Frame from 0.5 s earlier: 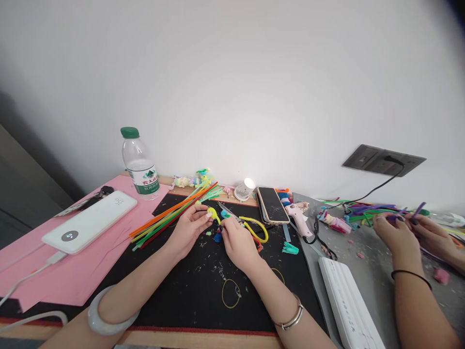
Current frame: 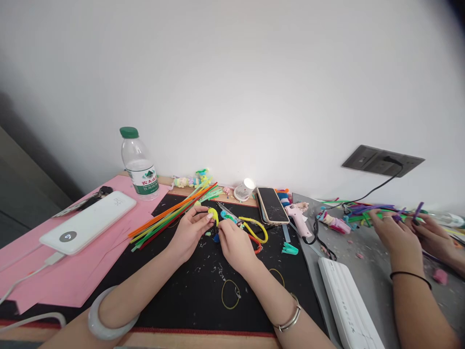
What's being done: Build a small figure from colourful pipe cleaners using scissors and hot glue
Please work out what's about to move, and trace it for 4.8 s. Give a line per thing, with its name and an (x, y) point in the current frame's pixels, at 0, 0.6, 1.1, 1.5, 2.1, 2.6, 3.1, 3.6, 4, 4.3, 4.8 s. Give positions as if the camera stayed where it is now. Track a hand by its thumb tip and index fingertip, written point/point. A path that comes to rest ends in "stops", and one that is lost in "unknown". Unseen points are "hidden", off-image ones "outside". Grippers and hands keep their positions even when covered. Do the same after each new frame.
yellow pipe cleaner coil: (213, 214) (217, 217) (221, 219) (222, 221) (223, 223) (218, 221) (219, 220) (217, 219) (218, 219) stops
left hand: (213, 216)/(207, 211) (217, 218)/(212, 212) (220, 221)/(217, 216) (221, 221)/(218, 217) (224, 223)/(220, 220) (220, 221)/(215, 216) (219, 220)/(215, 216) (218, 219)/(213, 214) (218, 219)/(213, 215) stops
right hand: (221, 230)/(217, 232) (221, 230)/(218, 237) (220, 230)/(220, 238) (222, 228)/(224, 238) (221, 227)/(226, 228) (219, 230)/(219, 224) (222, 229)/(224, 216) (237, 219)/(236, 223) (237, 219)/(237, 231) (226, 227)/(221, 212) (222, 229)/(217, 211)

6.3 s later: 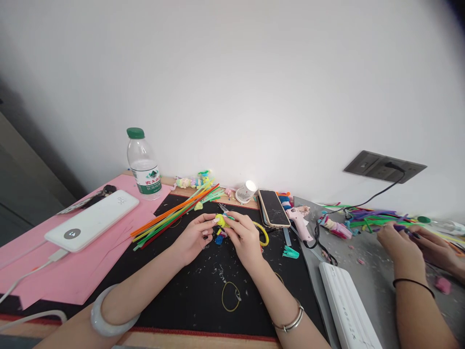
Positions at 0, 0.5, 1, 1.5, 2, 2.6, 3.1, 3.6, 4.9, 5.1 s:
left hand: (218, 221)/(215, 217) (221, 224)/(217, 220) (222, 223)/(216, 221) (222, 221)/(221, 221) (225, 228)/(222, 227) (223, 227)/(223, 227) (224, 222)/(220, 221) (224, 225)/(221, 223) (218, 215)/(213, 215) (222, 220)/(217, 218)
right hand: (227, 226)/(221, 218) (226, 227)/(223, 225) (227, 226)/(225, 223) (235, 221)/(232, 222) (232, 220)/(231, 222) (233, 219)/(233, 234) (233, 221)/(231, 228) (233, 224)/(228, 223) (243, 219)/(237, 224) (237, 222)/(232, 218)

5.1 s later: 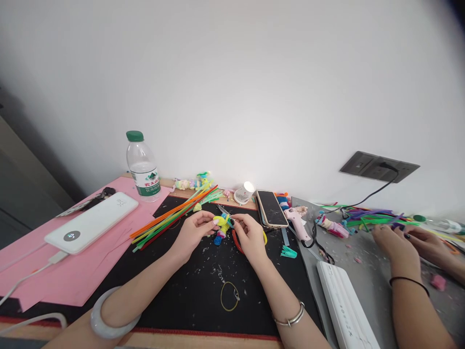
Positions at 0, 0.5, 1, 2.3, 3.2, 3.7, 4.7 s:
yellow pipe cleaner coil: (220, 222) (224, 228) (226, 230) (231, 222) stops
left hand: (220, 220)/(216, 219) (223, 227)/(220, 226) (223, 231)/(220, 231) (218, 223)/(223, 221) (206, 232)/(206, 238) (213, 220)/(220, 222) (218, 218)/(217, 221)
right hand: (236, 223)/(231, 219) (234, 223)/(236, 233) (235, 223)/(237, 234) (243, 219)/(239, 224) stops

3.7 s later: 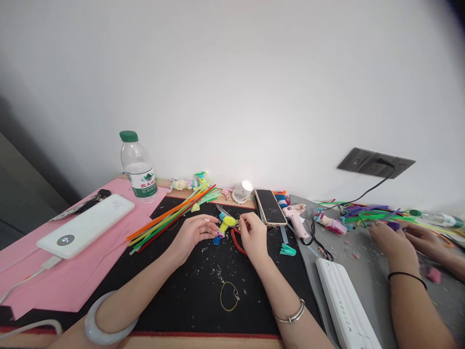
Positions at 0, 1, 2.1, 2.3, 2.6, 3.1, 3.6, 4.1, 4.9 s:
yellow pipe cleaner coil: (230, 221) (230, 221) (229, 221) (229, 221) (224, 226) (221, 225) (220, 225) (219, 225) (223, 231)
left hand: (211, 220)/(218, 222) (216, 218)/(215, 221) (213, 214)/(205, 229) (212, 212)/(209, 232) (220, 222)/(224, 224) (221, 229)/(220, 219) (221, 228)/(218, 219) (220, 227)/(218, 219) (227, 236)/(222, 233)
right hand: (242, 218)/(238, 224) (242, 218)/(238, 224) (242, 218)/(238, 224) (243, 218)/(238, 224) (238, 221)/(232, 227) (234, 224)/(226, 223) (232, 224)/(230, 229) (231, 225)/(230, 231) (237, 220)/(235, 227)

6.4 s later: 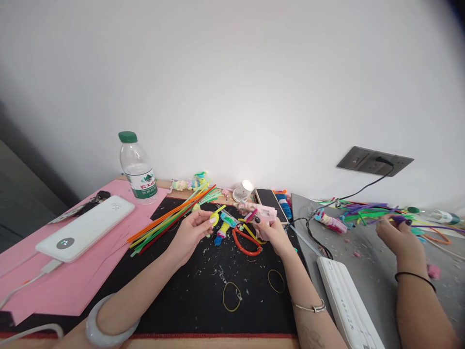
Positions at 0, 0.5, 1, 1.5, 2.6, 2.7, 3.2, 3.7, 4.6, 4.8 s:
pink hot glue gun: (262, 213) (253, 219) stops
right hand: (255, 219)/(254, 222) (246, 225)/(248, 232) (246, 225)/(246, 230) (245, 228)/(246, 233) (247, 225)/(245, 227) (248, 225)/(246, 227) (246, 228)/(248, 234) (246, 226)/(246, 229) stops

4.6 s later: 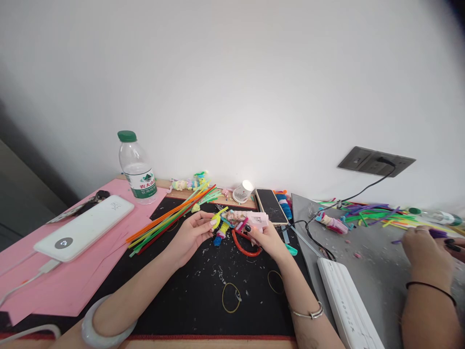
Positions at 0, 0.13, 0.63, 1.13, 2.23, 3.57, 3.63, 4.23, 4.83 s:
yellow pipe cleaner coil: (216, 220) (217, 221) (216, 220) (214, 218) (223, 232) (222, 230) stops
pink hot glue gun: (254, 220) (254, 220) (257, 217) (278, 207) (296, 215) stops
left hand: (216, 221)/(214, 218) (217, 221)/(215, 218) (216, 221)/(214, 218) (215, 220)/(212, 217) (227, 234)/(221, 233) (225, 232)/(221, 230) (225, 232)/(221, 230) (223, 229)/(220, 227) (223, 228)/(219, 227)
right hand: (246, 226)/(244, 225) (245, 228)/(244, 227) (248, 223)/(245, 222) (269, 211)/(267, 210) (250, 218)/(245, 219) (234, 231)/(238, 239) (233, 231)/(238, 239) (232, 233)/(230, 240) (230, 234)/(227, 238)

